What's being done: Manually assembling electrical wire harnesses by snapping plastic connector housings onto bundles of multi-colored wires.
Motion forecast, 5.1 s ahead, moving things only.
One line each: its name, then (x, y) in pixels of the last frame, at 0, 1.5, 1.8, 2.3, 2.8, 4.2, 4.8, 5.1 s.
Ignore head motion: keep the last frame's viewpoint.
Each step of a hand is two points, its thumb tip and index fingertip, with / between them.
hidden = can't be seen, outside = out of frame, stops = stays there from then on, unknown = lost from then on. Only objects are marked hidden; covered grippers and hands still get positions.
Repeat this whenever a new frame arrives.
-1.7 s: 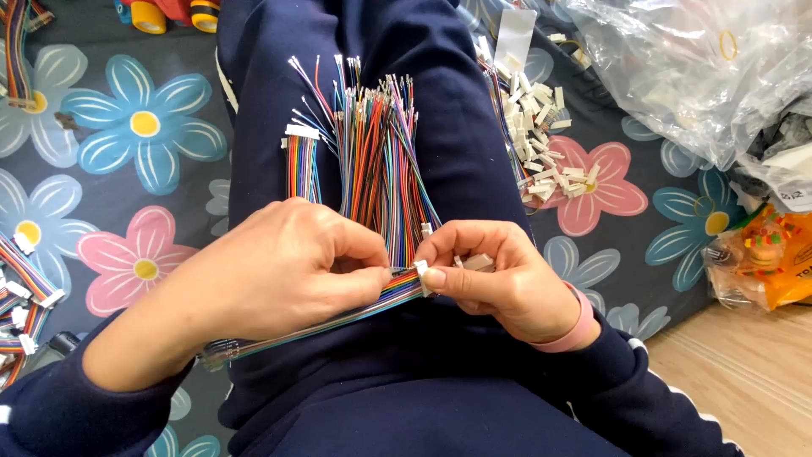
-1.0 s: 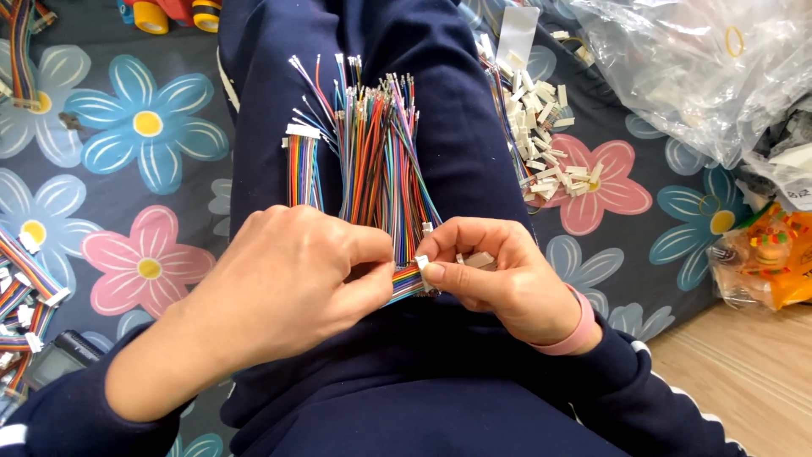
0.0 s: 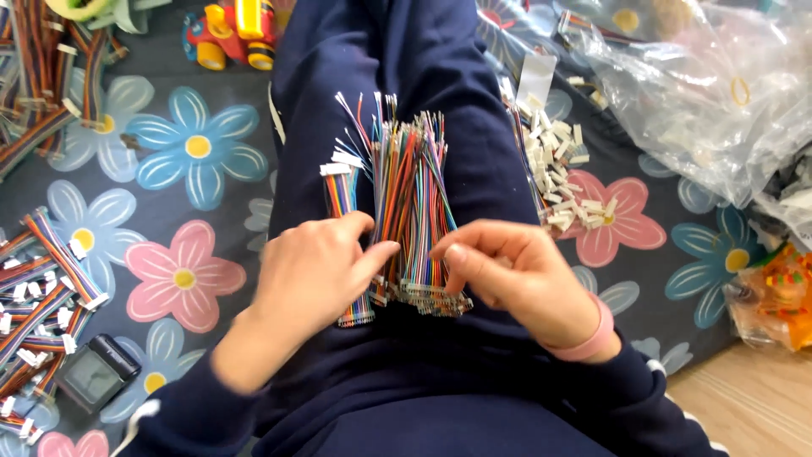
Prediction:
multi-colored wire bundle: (348, 241) (354, 200) stops
multi-colored wire bundle: hidden (398, 200) (394, 193) (411, 310) (401, 312) (400, 319) (395, 319) (394, 320)
handful of white connector housings: hidden (484, 301) hidden hidden hidden (495, 281) (488, 281) (485, 281)
left hand: (388, 247)/(355, 241) (418, 201)/(441, 218) (403, 187)/(428, 188) (454, 254)/(466, 264) (445, 260)/(469, 252) (448, 265)/(465, 261) (440, 269)/(456, 267) (437, 266)/(457, 269)
right hand: (458, 257)/(437, 256) (440, 306)/(430, 316) (438, 304)/(423, 312) (478, 239)/(444, 224) (477, 227)/(436, 232) (461, 227)/(441, 248) (453, 233)/(434, 249) (455, 227)/(427, 245)

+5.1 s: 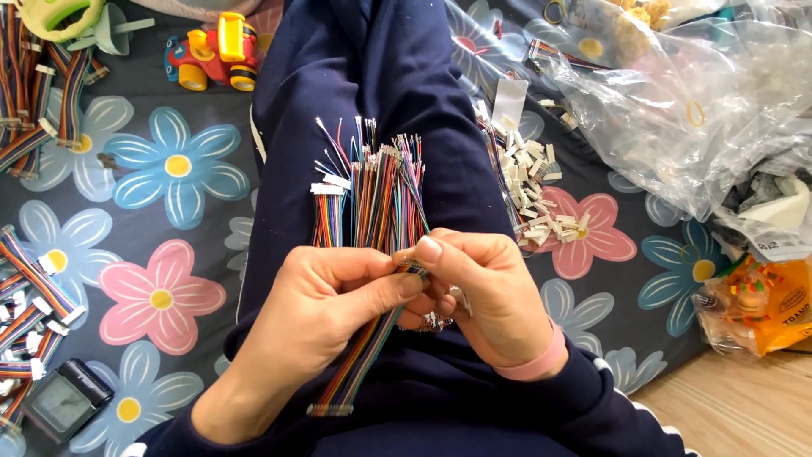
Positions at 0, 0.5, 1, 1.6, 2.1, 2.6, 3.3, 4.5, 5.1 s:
multi-colored wire bundle: (370, 340) (365, 339) (368, 313) (359, 340) (342, 351) (333, 342) (329, 343) (339, 336) (354, 327)
white connector housing: hidden hidden hidden (417, 267) (404, 297) (421, 299) (417, 295) (407, 285) (405, 300)
handful of white connector housings: (461, 300) (462, 292) (463, 285) (457, 306) (450, 288) (461, 285) (457, 285) (449, 281) (439, 295)
left hand: (412, 287)/(432, 288) (407, 284)/(426, 280) (399, 263)/(417, 264) (408, 318)/(426, 322) (403, 334)/(414, 347) (396, 323)/(397, 336) (396, 320)/(393, 340) (390, 306)/(395, 326) (383, 316)/(375, 341)
right hand: (430, 247)/(404, 265) (438, 249)/(404, 259) (456, 215)/(413, 228) (435, 275)/(420, 255) (416, 298)/(395, 295) (436, 309)/(417, 295) (437, 303)/(413, 290) (413, 297)/(405, 290) (409, 312)/(402, 303)

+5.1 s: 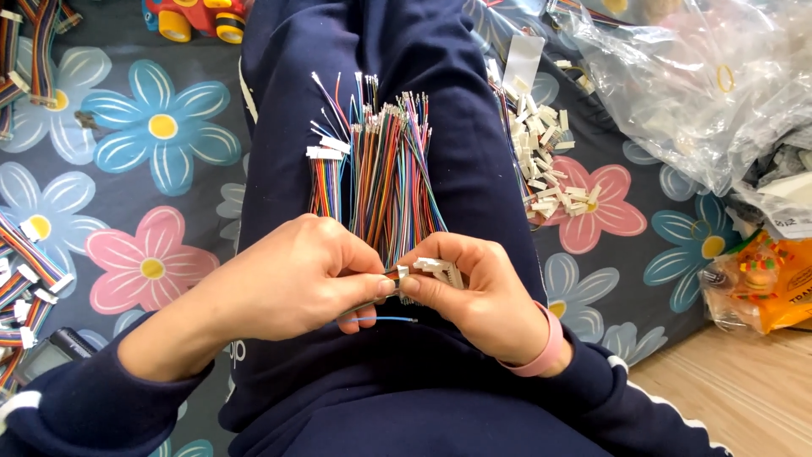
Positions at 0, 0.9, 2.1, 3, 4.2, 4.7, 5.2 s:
multi-colored wire bundle: (349, 302) (361, 270) (358, 250) (338, 251) (395, 225) stops
multi-colored wire bundle: hidden hidden hidden hidden (449, 184) (459, 176) (538, 184)
white connector housing: (403, 274) (413, 257) (435, 239) (438, 242) (398, 108) stops
handful of white connector housings: (440, 269) (447, 253) (455, 227) (464, 234) hidden hidden hidden
left hand: (380, 291)/(371, 317) (385, 276)/(377, 293) (400, 279)/(401, 261) (398, 265)/(394, 251) unknown
right hand: (408, 287)/(401, 278) (421, 267)/(413, 257) (438, 242)/(423, 225) (440, 246)/(424, 229) (487, 235)/(489, 247) (496, 245)/(494, 244) (612, 225)/(596, 234)

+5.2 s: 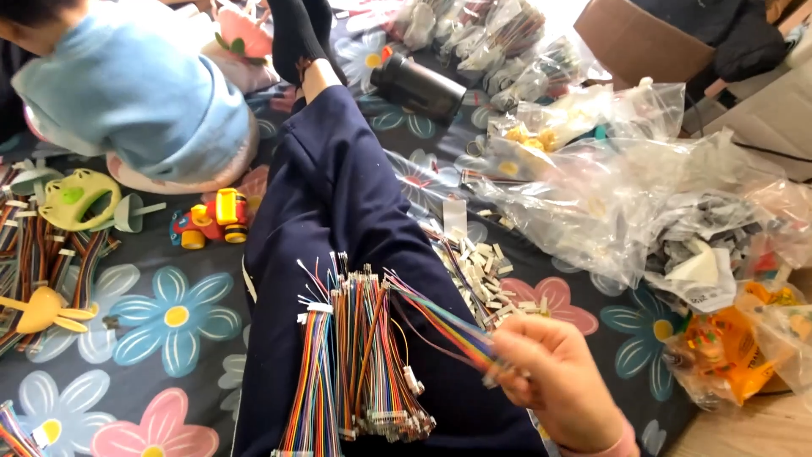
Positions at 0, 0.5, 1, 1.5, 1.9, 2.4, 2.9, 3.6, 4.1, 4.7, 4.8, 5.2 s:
multi-colored wire bundle: (441, 325) (406, 394) (421, 309) (392, 295) (361, 302) (357, 307) (352, 326) (373, 381) stops
handful of white connector housings: hidden hidden hidden hidden (425, 372) (424, 380) (426, 392) hidden hidden hidden hidden hidden
left hand: (367, 455)/(387, 442) (359, 331)/(384, 319) (334, 313)/(384, 304) (401, 375)/(421, 342) (366, 328)/(383, 316) (374, 341)/(392, 336) (352, 328)/(370, 315) (367, 341)/(379, 323) (358, 351)/(359, 348) (337, 336)/(337, 337) (346, 346)/(348, 339) (343, 343)/(355, 317)
right hand: (500, 344)/(493, 353) (444, 437)/(445, 449) (471, 368)/(469, 375) (413, 375)/(406, 379) (396, 381)/(394, 388) (394, 391)/(392, 399) (394, 406)/(391, 417) (370, 390)/(393, 407) (369, 375)/(354, 378) (369, 375)/(358, 392) stops

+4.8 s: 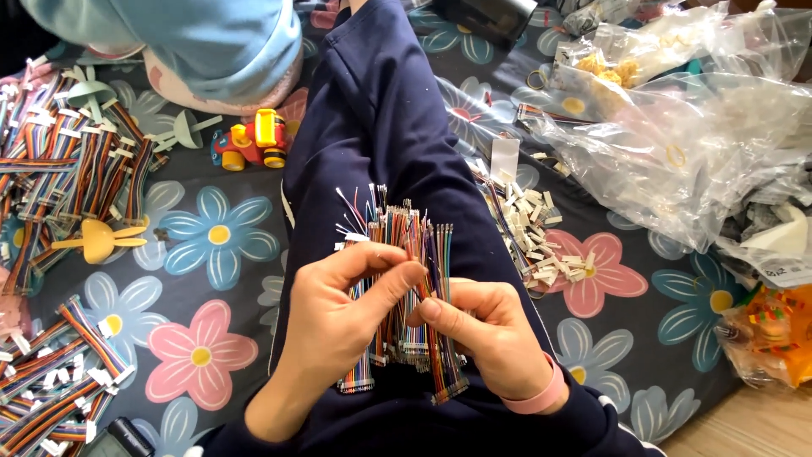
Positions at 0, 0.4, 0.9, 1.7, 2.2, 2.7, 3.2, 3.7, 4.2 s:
multi-colored wire bundle: (438, 317) (437, 315) (420, 322) (408, 368) (406, 368) (382, 357) (370, 352) (377, 363) (368, 366)
white connector housing: hidden hidden hidden hidden hidden hidden (447, 289) (435, 277) (416, 308)
handful of white connector housings: hidden hidden (451, 321) (463, 308) (472, 298) (466, 317) (476, 317) (467, 316) (463, 347)
left hand: (410, 275)/(411, 269) (407, 272)/(422, 246) (408, 274)/(432, 257) (430, 323)/(448, 319) (430, 314)/(447, 323) (416, 306)/(436, 310) (407, 303)/(424, 305) (413, 319)/(429, 329) (414, 331)/(430, 341)
right hand: (430, 308)/(415, 325) (430, 308)/(417, 323) (410, 324)/(404, 337) (433, 293)/(413, 304) (423, 292)/(413, 299) (448, 264)/(412, 279) (464, 279)/(431, 253) (452, 280)/(418, 259) (433, 317)/(418, 312)

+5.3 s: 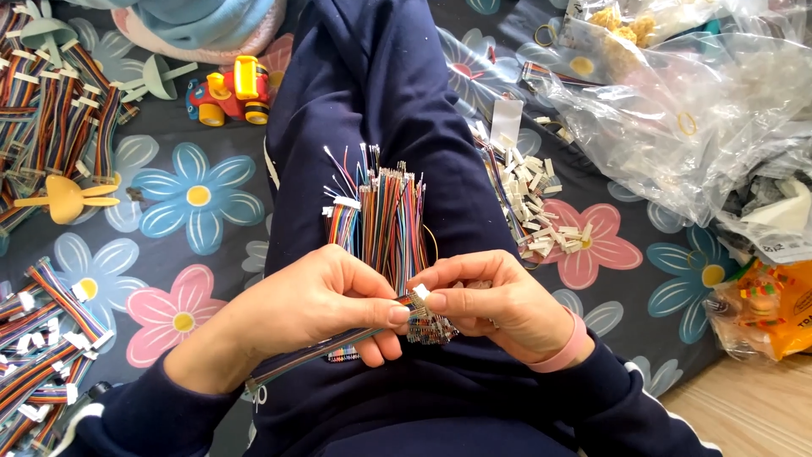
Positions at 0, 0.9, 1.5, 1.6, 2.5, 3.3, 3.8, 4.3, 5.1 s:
multi-colored wire bundle: (332, 345) (328, 346) (329, 349) (328, 349) (322, 357) (320, 360) (324, 364) (356, 340) (362, 309)
white connector housing: (421, 293) (416, 297) (413, 297) (414, 297) (409, 304) (408, 311) (407, 305) (413, 305) (411, 297)
handful of white connector housings: (463, 286) (467, 291) (465, 293) (466, 293) (461, 298) (460, 302) stops
left hand: (397, 320)/(400, 336) (393, 323)/(393, 337) (393, 324)/(392, 340) (394, 324)/(393, 341) (390, 334)/(388, 351) (388, 332)/(388, 351) (392, 327)/(395, 347) (385, 322)/(384, 350) (389, 316)/(371, 341)
right hand: (436, 304)/(419, 292) (428, 304)/(413, 296) (424, 307)/(408, 296) (425, 307)/(411, 297) (423, 314)/(410, 305) (419, 319)/(408, 310) (413, 317)/(405, 306) (418, 313)/(411, 308) (418, 306)/(410, 292)

